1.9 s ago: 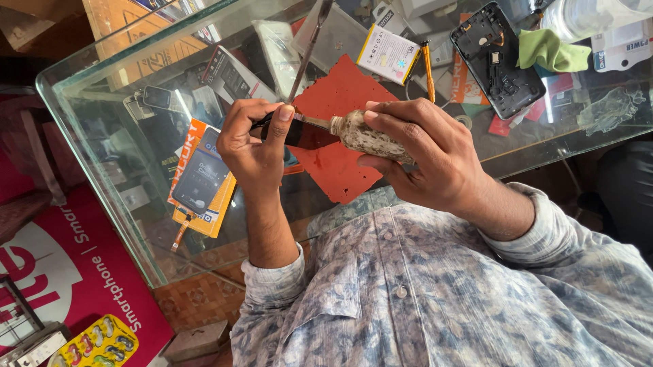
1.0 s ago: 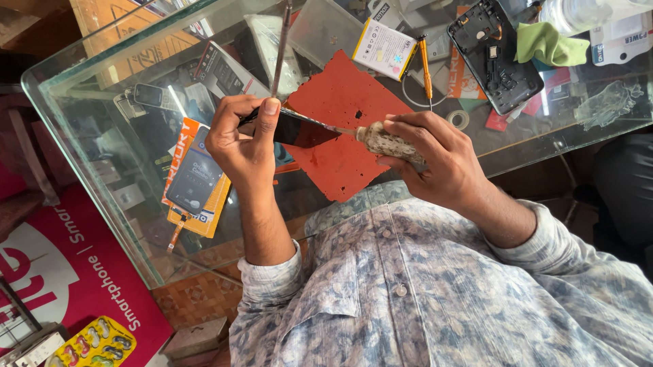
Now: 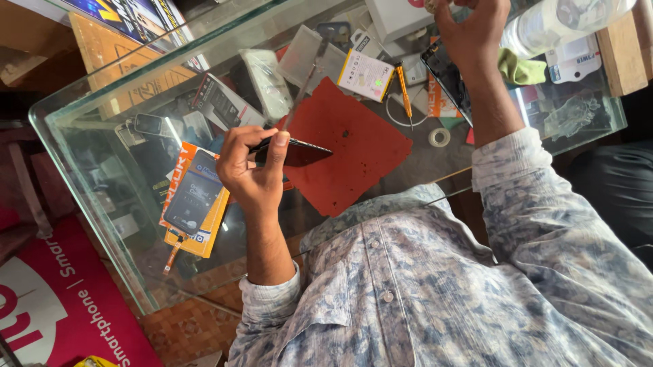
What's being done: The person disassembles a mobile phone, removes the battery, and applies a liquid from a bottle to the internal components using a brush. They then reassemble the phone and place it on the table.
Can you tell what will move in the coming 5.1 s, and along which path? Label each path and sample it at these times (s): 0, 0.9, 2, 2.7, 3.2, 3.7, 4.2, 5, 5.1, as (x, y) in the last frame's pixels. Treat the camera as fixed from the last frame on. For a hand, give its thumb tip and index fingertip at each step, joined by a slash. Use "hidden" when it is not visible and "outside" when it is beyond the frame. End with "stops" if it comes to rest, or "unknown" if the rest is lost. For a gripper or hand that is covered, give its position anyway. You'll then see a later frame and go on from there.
phone chassis frame: (294, 149) (314, 155) (293, 151) (297, 151) (295, 149) (298, 146) (301, 151) (345, 172) (348, 175)
phone screen with yellow backing: (299, 155) (314, 158) (297, 160) (301, 159) (298, 159) (301, 156) (296, 157) (340, 178) (342, 181)
thin metal pry tool: (306, 84) (396, 129) (366, 141) (382, 151) (383, 159) (371, 153) (393, 151) (452, 145) (439, 151)
left hand: (286, 133)/(272, 134) (349, 162)/(312, 143) (279, 141)/(263, 147) (276, 140)/(262, 146) (272, 138)/(261, 143) (273, 132)/(265, 139) (301, 140)/(280, 147) (375, 190)/(325, 152) (378, 193)/(329, 153)

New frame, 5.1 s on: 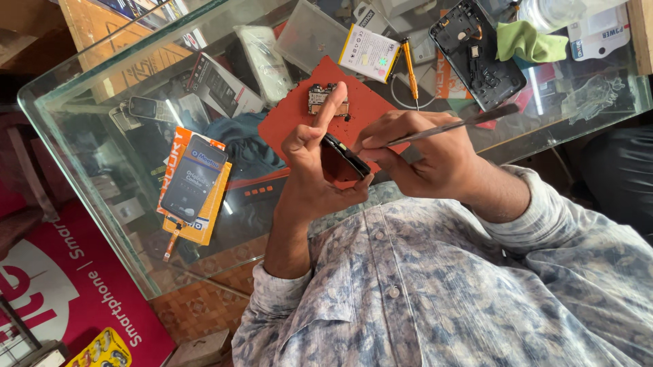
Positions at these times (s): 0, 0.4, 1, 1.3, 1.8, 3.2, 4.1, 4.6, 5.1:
phone chassis frame: (345, 158) (351, 164) (326, 179) (305, 158) (279, 156) (292, 153) (281, 157) (287, 171) (287, 166)
phone screen with yellow backing: (339, 165) (343, 169) (323, 178) (303, 155) (279, 151) (292, 149) (279, 154) stops
thin metal pry tool: (441, 129) (368, 127) (368, 92) (357, 97) (341, 125) (370, 131) (376, 122) (440, 67) (440, 67)
left hand: (377, 176)/(323, 135) (376, 182)/(330, 132) (312, 201)/(315, 141) (279, 171)/(277, 150) (302, 144)/(272, 148) (307, 148)/(291, 152) (299, 154)/(287, 156) (286, 174)/(275, 172) (275, 171)/(269, 169)
right hand: (366, 151)/(374, 140) (342, 145)/(344, 137) (355, 121)/(358, 121) (344, 118)/(347, 122) (327, 140)/(338, 143) (335, 146)/(345, 150) (348, 133)/(354, 129) (435, 61)/(455, 37) unknown

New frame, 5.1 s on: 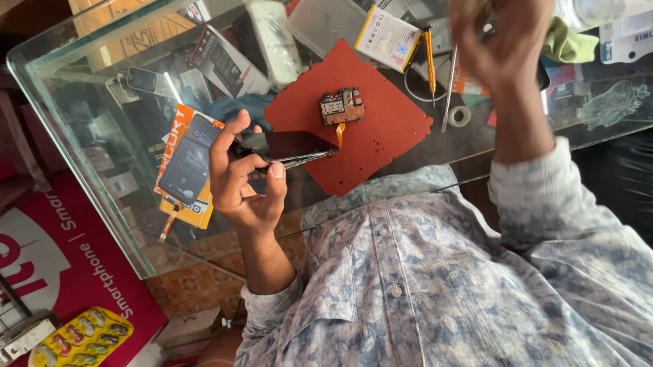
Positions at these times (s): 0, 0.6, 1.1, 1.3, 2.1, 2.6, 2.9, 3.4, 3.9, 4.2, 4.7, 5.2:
small grimy nozzle bottle: hidden (394, 153) (396, 152) (400, 152) (418, 145) (478, 20) hidden hidden hidden hidden hidden hidden
phone chassis frame: (288, 159) (287, 152) (287, 153) (287, 154) (288, 156) (292, 160) (298, 160) (296, 160) (299, 169) (304, 173) (306, 175) (317, 166)
phone screen with yellow backing: (286, 145) (287, 140) (286, 140) (287, 140) (289, 141) (295, 143) (302, 141) (301, 135) (305, 140) (310, 143) (308, 143) (310, 125)
thin metal pry tool: (450, 87) (450, 87) (450, 87) (450, 87) (450, 87) (450, 87) (450, 87) (460, 59) (478, 22) (441, 108) (373, 105) (408, 129)
small phone circuit board: (342, 106) (342, 106) (342, 106) (342, 106) (342, 106) (342, 106) (342, 106) (342, 106) (342, 106) (342, 106) (349, 104) (389, 140)
left hand: (275, 163)/(268, 160) (276, 151)/(264, 150) (279, 151)/(267, 149) (277, 152)/(267, 150) (280, 157)/(274, 150) (288, 166)/(289, 151) (302, 170)/(303, 149) (301, 173)/(303, 145) (313, 186)/(313, 150) (318, 188)/(316, 155) (314, 193)/(303, 167) (328, 195)/(308, 132)

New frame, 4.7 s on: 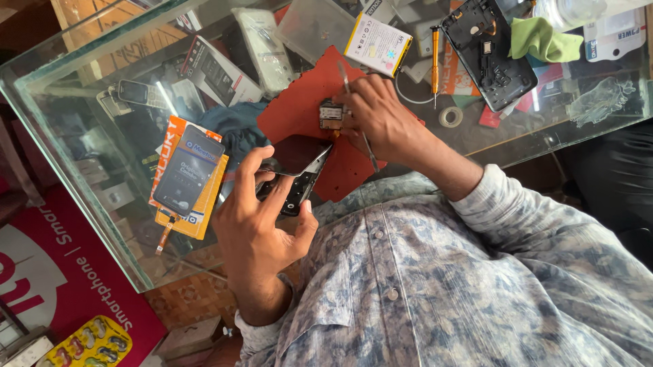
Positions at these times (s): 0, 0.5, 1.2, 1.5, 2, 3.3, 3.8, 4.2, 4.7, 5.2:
phone chassis frame: (296, 187) (306, 177) (304, 175) (311, 165) (315, 163) (306, 162) (311, 159) (312, 157) stops
phone screen with yellow backing: (296, 155) (297, 137) (338, 81) (369, 54) (378, 50) (436, 7) outside outside stops
thin metal pry tool: (358, 116) (392, 140) (375, 136) (402, 116) (422, 115) (466, 65) (402, 19) (404, 82) (385, 59) (350, 125)
small phone circuit board: (336, 114) (377, 148) (379, 156) stops
left hand: (304, 204)/(292, 178) (318, 205)/(296, 143) (317, 213)/(269, 148) (315, 217)/(273, 155) (313, 216)/(274, 158) (309, 204)/(275, 159) (310, 204)/(282, 160) (312, 199)/(285, 155) (313, 198)/(285, 154) (318, 198)/(291, 159)
right hand: (349, 135)/(339, 98) (374, 144)/(379, 121) (345, 115)/(339, 102) (367, 90)/(359, 83) (379, 82)/(367, 73) (470, 17)/outside outside (383, 76)/(398, 51) (359, 70)/(376, 35) (342, 117)/(349, 106)

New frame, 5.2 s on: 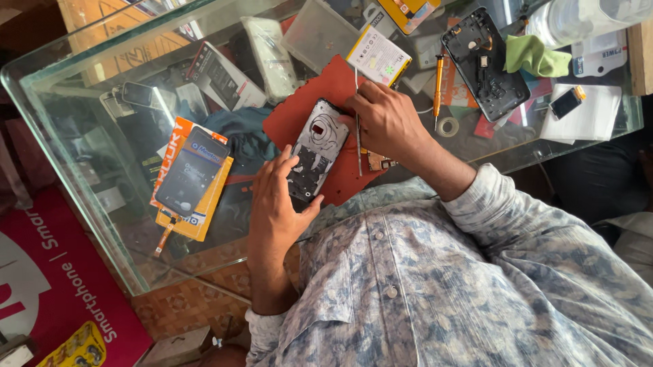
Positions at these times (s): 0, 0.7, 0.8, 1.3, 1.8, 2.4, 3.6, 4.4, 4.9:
phone chassis frame: (316, 153) (317, 157) (317, 157) (320, 152) (320, 150) (317, 150) (317, 151) (317, 151) (313, 132)
thin metal pry tool: (358, 122) (390, 108) (422, 87) (392, 86) (364, 114) (358, 114) (359, 116) (359, 117) (456, 100)
left hand: (319, 197)/(295, 157) (319, 198)/(289, 159) (318, 198)/(290, 159) (318, 194)/(295, 156) (320, 192)/(297, 153) (320, 192)/(294, 155) (318, 192)/(293, 156) (319, 193)/(292, 155) (327, 166)/(300, 123)
right hand: (345, 119)/(352, 108) (381, 81)/(383, 73) (417, 48)/(419, 43) (382, 91)/(379, 76) (341, 110)/(347, 103) (343, 108)/(351, 103) (339, 107)/(349, 103) (339, 108)/(345, 101) (425, 80)/(433, 66)

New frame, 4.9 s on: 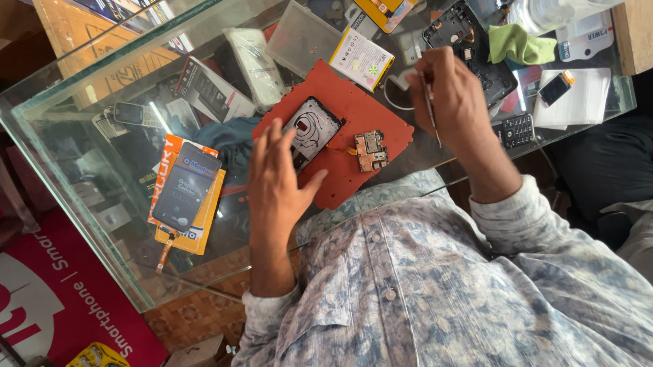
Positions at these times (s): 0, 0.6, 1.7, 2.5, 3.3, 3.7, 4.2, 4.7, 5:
phone chassis frame: (304, 139) (305, 136) (223, 104) (220, 92) (229, 88) (231, 89) (235, 87) (242, 84) (267, 118)
phone screen with yellow backing: (387, 11) (387, 11) (387, 11) (387, 11) hidden hidden (375, 3) (384, 2) (373, 0)
thin metal pry tool: (428, 100) (381, 95) stops
small phone circuit board: (370, 151) (370, 151) (252, 149) hidden hidden hidden hidden hidden hidden
left hand: (320, 171)/(289, 131) (322, 156)/(288, 123) (224, 115)/(215, 106) (247, 106)/(190, 95) (248, 107)/(200, 86) (248, 109)/(206, 92) (252, 109)/(216, 89) (257, 113)/(224, 94) (250, 133)/(264, 109)
right hand: (411, 80)/(417, 65) (382, 154)/(373, 117) (359, 88)/(357, 56) (367, 64)/(384, 25) unknown

